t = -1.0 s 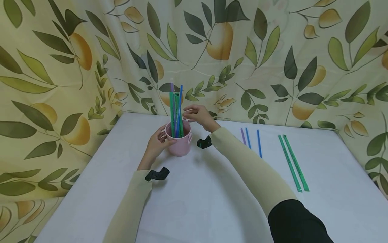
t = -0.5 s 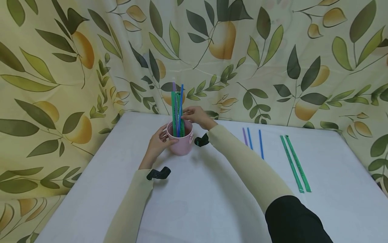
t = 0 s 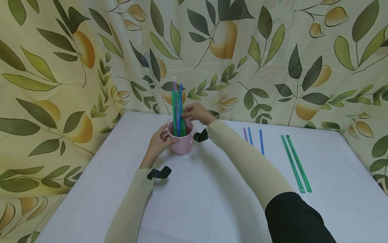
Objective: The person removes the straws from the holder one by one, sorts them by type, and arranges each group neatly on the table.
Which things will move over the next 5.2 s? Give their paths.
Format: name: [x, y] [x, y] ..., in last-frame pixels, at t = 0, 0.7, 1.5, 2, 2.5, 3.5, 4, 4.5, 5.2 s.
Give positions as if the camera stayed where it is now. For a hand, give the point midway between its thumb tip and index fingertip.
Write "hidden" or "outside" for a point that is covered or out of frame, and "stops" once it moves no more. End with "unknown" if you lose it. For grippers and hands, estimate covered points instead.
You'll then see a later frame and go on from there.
green wrapped straw: [182, 115] [186, 113] [191, 107] [192, 103] [197, 95] [218, 107] [231, 118] [246, 127] [277, 131]
right hand: [188, 115] [191, 110] [197, 101] [198, 96] [203, 87] [223, 99] [236, 110] [250, 117] [281, 121]

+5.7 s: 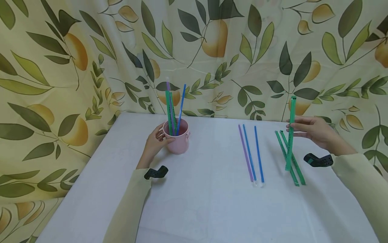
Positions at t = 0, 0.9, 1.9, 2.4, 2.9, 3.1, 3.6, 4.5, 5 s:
green wrapped straw: [291, 133] [305, 150] [302, 153] [301, 155] stops
right hand: [295, 124] [306, 138] unknown

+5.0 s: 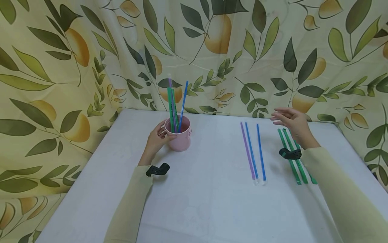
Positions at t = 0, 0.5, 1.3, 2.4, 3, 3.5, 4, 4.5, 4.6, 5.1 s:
blue wrapped straw: [183, 107] [183, 107] [183, 107] [183, 107] [183, 107] [183, 107] [189, 98] [208, 94] [215, 92] [244, 100]
right hand: [280, 112] [252, 108] [216, 103] [195, 102] [190, 104] [189, 105] [197, 93] [218, 86] [224, 86] [253, 95]

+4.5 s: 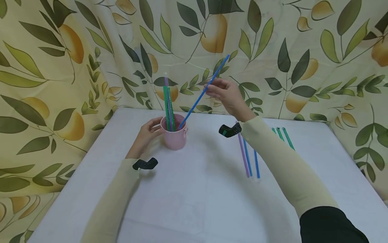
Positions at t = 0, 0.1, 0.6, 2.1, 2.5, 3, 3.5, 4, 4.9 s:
blue wrapped straw: [204, 92] [211, 91] [240, 99] [261, 133] [256, 137] [254, 142] [255, 146] [255, 149] [256, 149]
blue wrapped straw: [256, 156] [256, 156] [256, 156] [256, 156] [256, 156] [256, 156] [256, 156] [254, 148] [245, 134]
right hand: [214, 85] [220, 85] [248, 94] [266, 122] [262, 126] [260, 130] [259, 134] stops

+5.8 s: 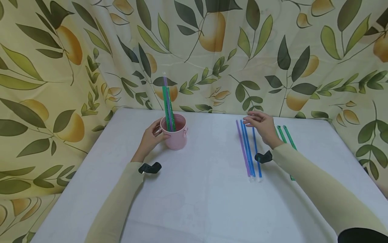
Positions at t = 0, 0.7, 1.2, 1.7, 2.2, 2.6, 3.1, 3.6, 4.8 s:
green wrapped straw: [171, 109] [171, 109] [171, 109] [171, 109] [171, 110] [171, 110] [173, 107] [175, 103] [181, 92]
right hand: [252, 115] [216, 103] [195, 99] [183, 101] [177, 107] [177, 107] [179, 102] [182, 96] [189, 80]

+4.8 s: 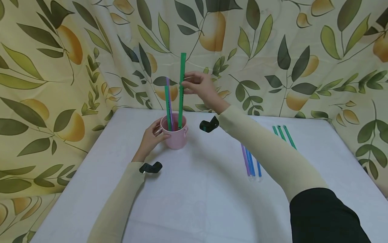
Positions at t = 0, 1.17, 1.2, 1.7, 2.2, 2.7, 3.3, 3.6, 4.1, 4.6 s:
green wrapped straw: [181, 91] [216, 114] [216, 115] [235, 121] [259, 125] [282, 132] [303, 139] [308, 141] [309, 146] [306, 149]
right hand: [189, 80] [222, 101] [223, 102] [242, 108] [266, 111] [287, 117] [306, 124] [308, 126] [310, 132] [307, 136]

